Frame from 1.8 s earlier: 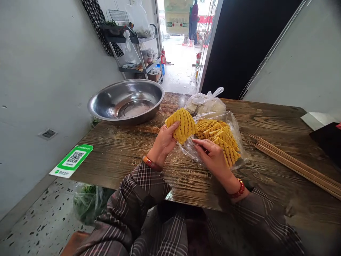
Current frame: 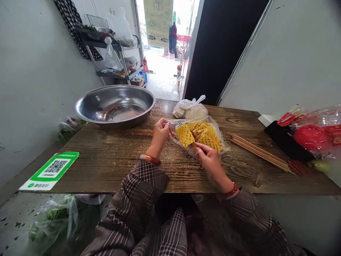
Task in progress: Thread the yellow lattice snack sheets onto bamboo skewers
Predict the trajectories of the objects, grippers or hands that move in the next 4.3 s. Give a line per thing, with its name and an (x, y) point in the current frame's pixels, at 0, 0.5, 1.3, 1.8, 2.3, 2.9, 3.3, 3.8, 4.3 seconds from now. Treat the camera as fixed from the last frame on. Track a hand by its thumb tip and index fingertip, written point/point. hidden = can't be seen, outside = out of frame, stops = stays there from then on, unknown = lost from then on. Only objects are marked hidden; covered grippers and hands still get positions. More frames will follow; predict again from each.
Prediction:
bamboo skewer: (198, 153) (188, 161) (196, 163) (187, 164) (186, 149) (196, 144) (189, 150) (192, 162) (186, 168)
left hand: (172, 123)/(171, 125) (179, 124)/(178, 119) (180, 125)/(179, 120) (181, 128)/(182, 123) (179, 124)/(178, 120) (179, 124)/(178, 118) (179, 124)/(179, 119) (179, 124)/(178, 118) (175, 124)/(175, 121)
right hand: (197, 149)/(193, 144) (181, 146)/(177, 142) (186, 146)/(186, 145) (180, 151)/(181, 151) (185, 153)/(184, 138) (194, 140)/(192, 135) (189, 148)/(187, 140) (182, 139)/(180, 137) (209, 143)/(203, 137)

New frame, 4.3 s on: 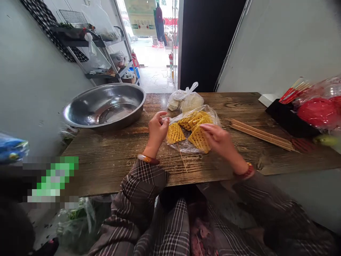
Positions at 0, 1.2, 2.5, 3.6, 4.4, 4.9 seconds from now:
yellow lattice snack sheet: (200, 137) (200, 137) (213, 129) (207, 120) (185, 118) (182, 117)
bamboo skewer: hidden (235, 123) (212, 110) (215, 114) (209, 110) (192, 127)
left hand: (168, 119)/(168, 115) (184, 129)/(185, 130) (198, 133)/(196, 133) (192, 119)/(194, 118) (181, 120)/(181, 115) (181, 119)/(180, 116)
right hand: (204, 133)/(198, 128) (242, 126)/(240, 127) (213, 114)/(209, 116) (206, 120)/(204, 119) (215, 119)/(209, 112) (198, 134)/(190, 129)

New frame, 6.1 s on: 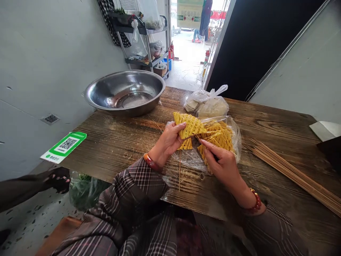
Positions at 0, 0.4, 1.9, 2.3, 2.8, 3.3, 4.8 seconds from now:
yellow lattice snack sheet: (190, 125) (189, 125) (196, 126) (197, 127) (198, 128) (192, 125) (195, 131)
bamboo skewer: (199, 139) (198, 139) (201, 141) (203, 141) (204, 142) (200, 139) (203, 144)
left hand: (188, 125)/(190, 121) (191, 126)/(191, 121) (202, 136)/(196, 125) (204, 138)/(198, 127) (206, 139)/(200, 129) (198, 130)/(195, 123) (196, 129)/(196, 125)
right hand: (205, 151)/(198, 140) (205, 150)/(197, 140) (205, 147)/(201, 146) (205, 146)/(202, 147) (205, 144)/(204, 148) (203, 147)/(198, 140) (203, 147)/(202, 151)

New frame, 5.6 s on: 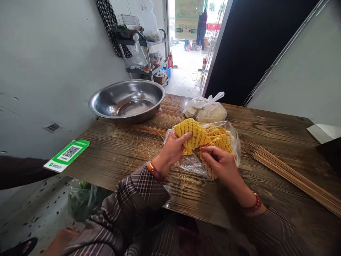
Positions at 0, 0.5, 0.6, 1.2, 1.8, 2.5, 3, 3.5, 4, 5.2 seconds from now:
left hand: (195, 134)/(193, 129) (195, 133)/(194, 128) (196, 133)/(194, 128) (192, 130)/(193, 127) (194, 132)/(195, 128) (188, 129)/(187, 123) (191, 131)/(191, 125) (194, 133)/(195, 127) (190, 130)/(190, 126) (189, 130)/(189, 126)
right hand: (202, 154)/(199, 152) (204, 153)/(199, 150) (204, 153)/(199, 150) (205, 153)/(201, 153) (203, 153)/(202, 156) (202, 155)/(199, 153) (203, 153)/(200, 155) (204, 153)/(203, 158) (204, 155)/(201, 155) (201, 155)/(198, 152)

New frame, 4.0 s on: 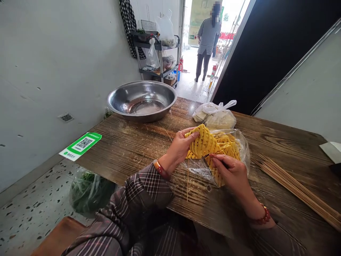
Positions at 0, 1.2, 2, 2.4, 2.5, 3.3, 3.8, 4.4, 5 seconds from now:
yellow lattice snack sheet: (202, 141) (201, 140) (207, 141) (211, 137) (211, 138) (193, 146) (190, 146) (193, 146) (193, 146)
bamboo skewer: (210, 155) (207, 154) (216, 153) (221, 152) (220, 153) (208, 182) (207, 182) (195, 183) (195, 183)
clear plastic bag of snack sheets: (218, 154) (218, 154) (218, 154) (218, 154) (215, 154) (210, 153) (208, 153) (207, 153) (202, 156)
left hand: (203, 134)/(202, 130) (202, 133)/(201, 129) (201, 130)/(201, 126) (190, 140)/(189, 126) (187, 138)/(187, 131) (186, 131)/(186, 126) (188, 133)/(189, 126) stops
right hand: (213, 159)/(209, 159) (210, 160)/(206, 156) (217, 156)/(212, 154) (222, 155)/(218, 154) (222, 156)/(217, 154) (198, 157)/(197, 156) (197, 156)/(195, 154) (202, 158)/(199, 156) (205, 139)/(206, 134)

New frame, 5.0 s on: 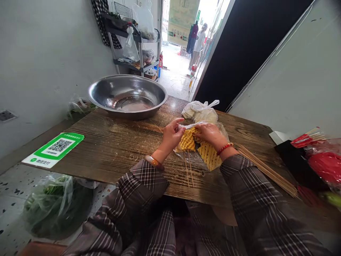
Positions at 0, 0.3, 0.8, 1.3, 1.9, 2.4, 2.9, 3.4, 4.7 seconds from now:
yellow lattice snack sheet: (196, 132) (196, 131) (211, 129) (222, 139) (213, 137) (212, 138) (211, 138) (200, 129) (201, 129)
bamboo skewer: hidden hidden hidden hidden hidden (252, 156) (261, 147) (210, 138) (207, 142)
clear plastic bag of snack sheets: (203, 144) (203, 145) (205, 146) (219, 147) stops
left hand: (185, 129)/(185, 121) (185, 129)/(185, 121) (184, 126)/(182, 122) (207, 135)/(206, 126) (213, 140)/(214, 134) (211, 140)/(212, 133) (210, 139)/(210, 133) (204, 131)/(202, 125) (207, 133)/(203, 126)
right hand: (196, 134)/(196, 129) (199, 125)/(200, 127) (218, 117)/(215, 122) (236, 133)/(230, 136) (254, 146)/(248, 144) (253, 158)/(250, 157) (259, 144)/(255, 143) (219, 148)/(214, 139) (213, 151)/(207, 144)

